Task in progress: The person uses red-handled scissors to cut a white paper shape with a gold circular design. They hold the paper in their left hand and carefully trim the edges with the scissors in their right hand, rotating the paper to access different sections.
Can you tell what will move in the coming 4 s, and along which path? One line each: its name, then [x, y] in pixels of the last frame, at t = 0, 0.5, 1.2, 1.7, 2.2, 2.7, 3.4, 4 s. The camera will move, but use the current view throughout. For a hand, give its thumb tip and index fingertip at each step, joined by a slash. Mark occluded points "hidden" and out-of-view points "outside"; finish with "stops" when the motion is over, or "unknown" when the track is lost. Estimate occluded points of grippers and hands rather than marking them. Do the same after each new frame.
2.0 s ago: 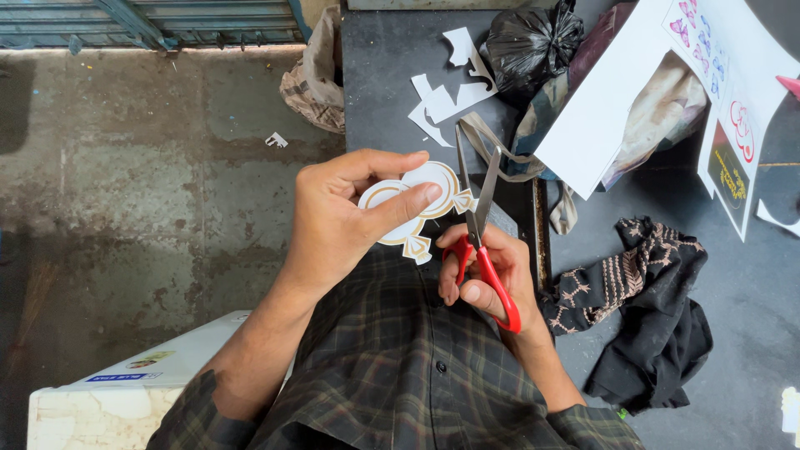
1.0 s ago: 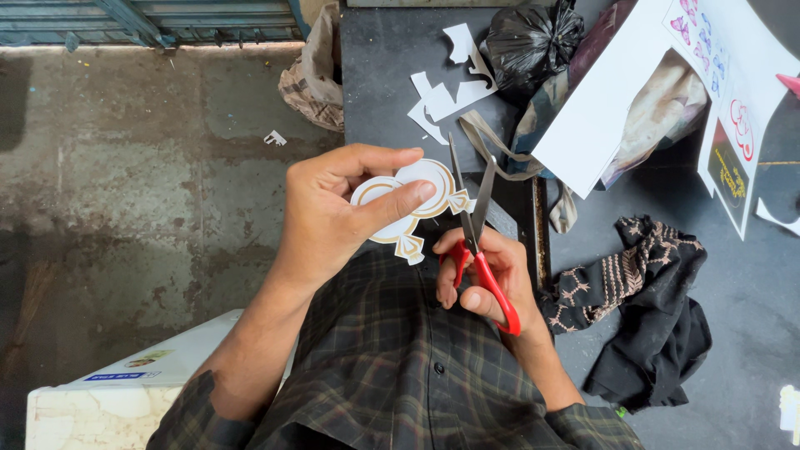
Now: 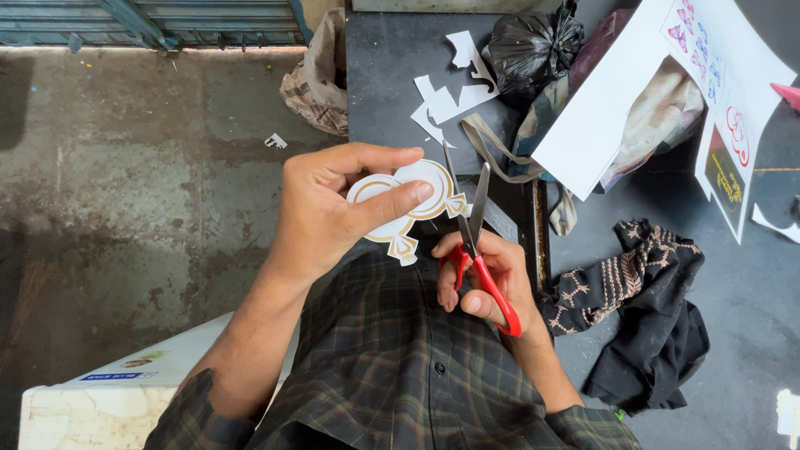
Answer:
red-handled scissors: [472, 251] [468, 256] [456, 264] [450, 264] [455, 259] [458, 259] [561, 206] [551, 209]
white paper cutout with gold rings: [401, 202] [399, 199] [400, 193] [400, 189] [404, 189] [403, 190] [447, 217] [456, 231]
left hand: [420, 193]/[418, 156] [422, 197]/[428, 159] [425, 196]/[435, 162] [437, 180]/[433, 154] [438, 178]/[437, 156] [435, 176]/[433, 154] [471, 205]/[452, 193] [480, 220]/[458, 213]
right hand: [468, 304]/[440, 252] [462, 309]/[436, 257] [450, 320]/[432, 271] [451, 324]/[429, 274] [476, 319]/[432, 269] [480, 319]/[433, 267] [486, 216]/[528, 186] [488, 213]/[530, 186]

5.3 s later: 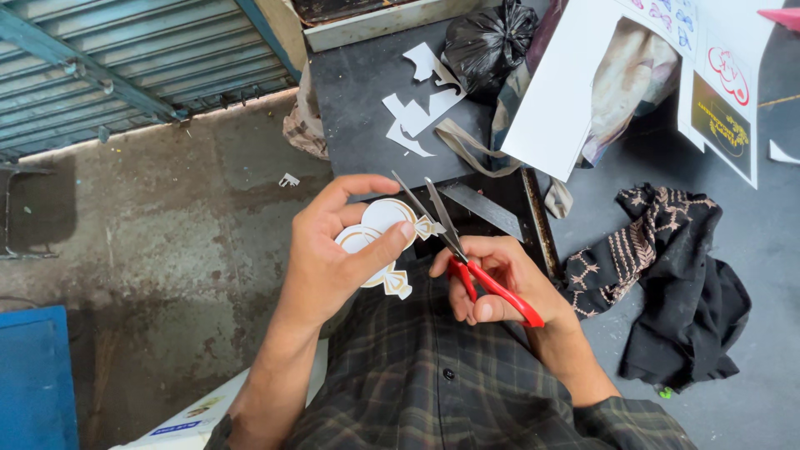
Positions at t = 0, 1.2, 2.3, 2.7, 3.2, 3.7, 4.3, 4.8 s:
red-handled scissors: [461, 256] [452, 259] [448, 286] [445, 291] stops
white paper cutout with gold rings: [380, 239] [375, 239] [349, 233] [350, 236] [352, 237] [356, 238] [358, 237] [362, 234]
left hand: [406, 228]/[393, 188] [404, 232]/[390, 198] [378, 229]/[386, 192] [382, 236]/[396, 201] [388, 245]/[400, 214] [390, 247]/[403, 218] [392, 248]/[407, 216] [395, 245]/[410, 214]
right hand: [480, 314]/[440, 275] [470, 312]/[433, 274] [467, 344]/[431, 301] [465, 349]/[431, 304] stops

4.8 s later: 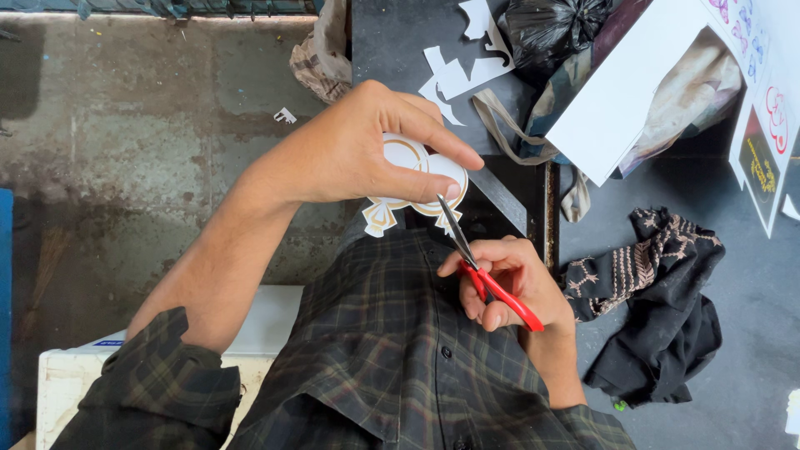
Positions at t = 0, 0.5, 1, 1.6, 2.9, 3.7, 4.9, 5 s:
red-handled scissors: [474, 265] [472, 264] [474, 259] [472, 259] [469, 257] [591, 196] [591, 177] [592, 180]
white paper cutout with gold rings: [414, 176] [414, 177] [415, 173] [415, 173] [412, 171] [455, 189] [447, 231] [447, 229]
left hand: [448, 196]/[470, 167] [448, 194]/[470, 162] [443, 186]/[470, 158] [444, 188]/[469, 159] [442, 189]/[468, 156] [487, 170]/[479, 148] [466, 206]/[468, 180] [466, 205]/[470, 178]
right hand: [489, 325]/[446, 275] [483, 322]/[446, 272] [491, 317]/[446, 269] [482, 318]/[444, 269] [472, 310]/[443, 264] [507, 192]/[561, 166] [524, 209]/[541, 168] [519, 210]/[540, 171]

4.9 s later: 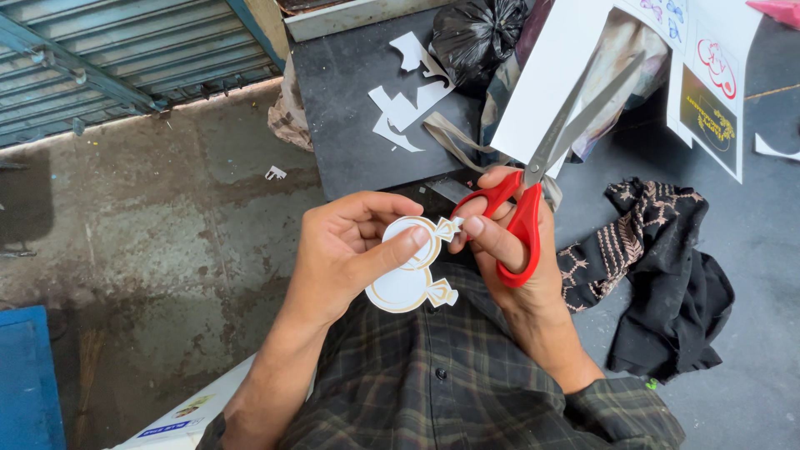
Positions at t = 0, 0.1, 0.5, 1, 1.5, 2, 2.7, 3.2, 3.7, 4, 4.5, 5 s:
red-handled scissors: [531, 177] [533, 180] [481, 236] [461, 259] [460, 257] [457, 258] [451, 260] [449, 267] [451, 263] [453, 253] [443, 274] [440, 276]
white paper cutout with gold rings: [408, 262] [407, 260] [379, 240] [375, 236] [376, 235] [373, 232] [370, 231] [362, 223] [368, 214] [380, 193] [356, 181] [369, 190]
left hand: [416, 236]/[416, 209] [416, 235]/[417, 206] [395, 216]/[380, 175] [394, 219]/[386, 189] [394, 220]/[387, 189] [392, 217]/[386, 186] [389, 213]/[383, 184] [390, 210]/[381, 176] [391, 201]/[374, 159] [395, 216]/[378, 180] [366, 211]/[356, 162] [379, 221]/[369, 167]
right hand: [475, 223]/[485, 179] [471, 225]/[485, 181] [484, 287]/[452, 245] [464, 313]/[437, 273] [464, 311]/[436, 272] [462, 307]/[432, 272] [458, 312]/[427, 273] [452, 322]/[428, 281] [456, 316]/[429, 277] [456, 306]/[429, 267] [452, 329]/[426, 288] [433, 333]/[415, 289]

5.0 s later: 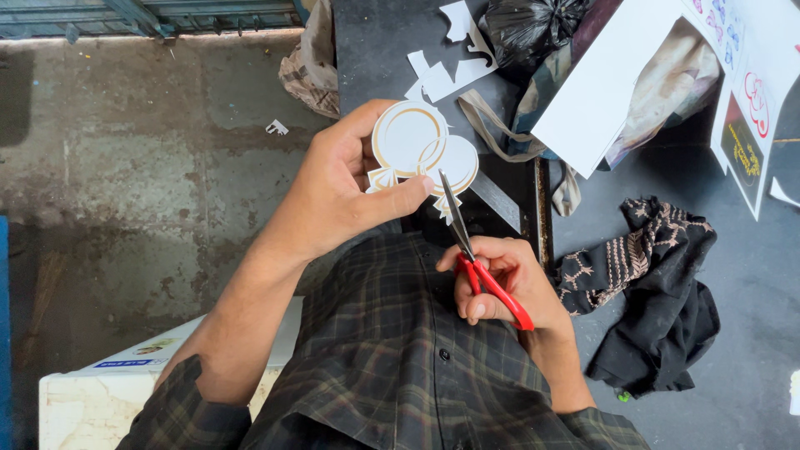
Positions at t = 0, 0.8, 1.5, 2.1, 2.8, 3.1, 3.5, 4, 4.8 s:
red-handled scissors: [470, 256] [468, 254] [520, 218] [552, 176] [557, 178] [594, 173] [544, 185] stops
white paper cutout with gold rings: [422, 153] [425, 156] [410, 142] [446, 198] [452, 209] [403, 192] [408, 202] [422, 204] [432, 188]
left hand: [427, 187]/[427, 128] [428, 190]/[428, 127] [424, 171]/[406, 128] [458, 199]/[439, 198] [460, 212]/[440, 224] [422, 206]/[414, 207] [425, 210]/[415, 203] [443, 212]/[425, 206] [463, 204]/[461, 187]
right hand: [459, 310]/[438, 266] [470, 317]/[448, 269] [479, 267]/[479, 217] [486, 199]/[519, 168] [498, 204]/[531, 171] [524, 196]/[560, 167] [491, 213]/[511, 176] [489, 219]/[510, 179] [483, 217]/[507, 175]

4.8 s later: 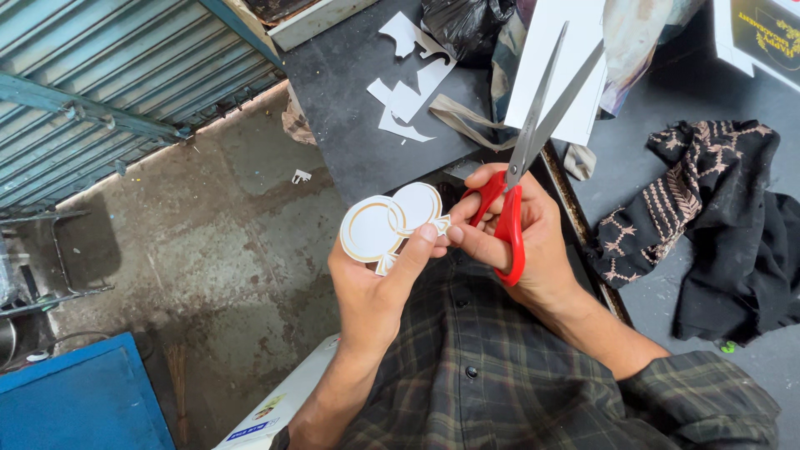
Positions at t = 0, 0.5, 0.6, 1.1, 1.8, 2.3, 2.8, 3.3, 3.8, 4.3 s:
red-handled scissors: [511, 183] [481, 207] [469, 229] [456, 272] [445, 276] [442, 257] [453, 258] stops
white paper cutout with gold rings: [394, 222] [372, 215] [368, 213] [352, 196] [347, 195] [305, 200] [354, 224] [352, 227] stops
left hand: [425, 229]/[422, 211] [399, 224]/[382, 202] [395, 223]/[371, 198] [366, 221]/[353, 185] [354, 216]/[353, 188] [330, 213]/[323, 192] [377, 237]/[377, 229] stops
right hand: [457, 231]/[469, 180] [464, 251]/[452, 216] [462, 277]/[441, 239] [465, 325]/[440, 293] [447, 329]/[428, 293] [442, 311]/[425, 278] [462, 312]/[433, 274] stops

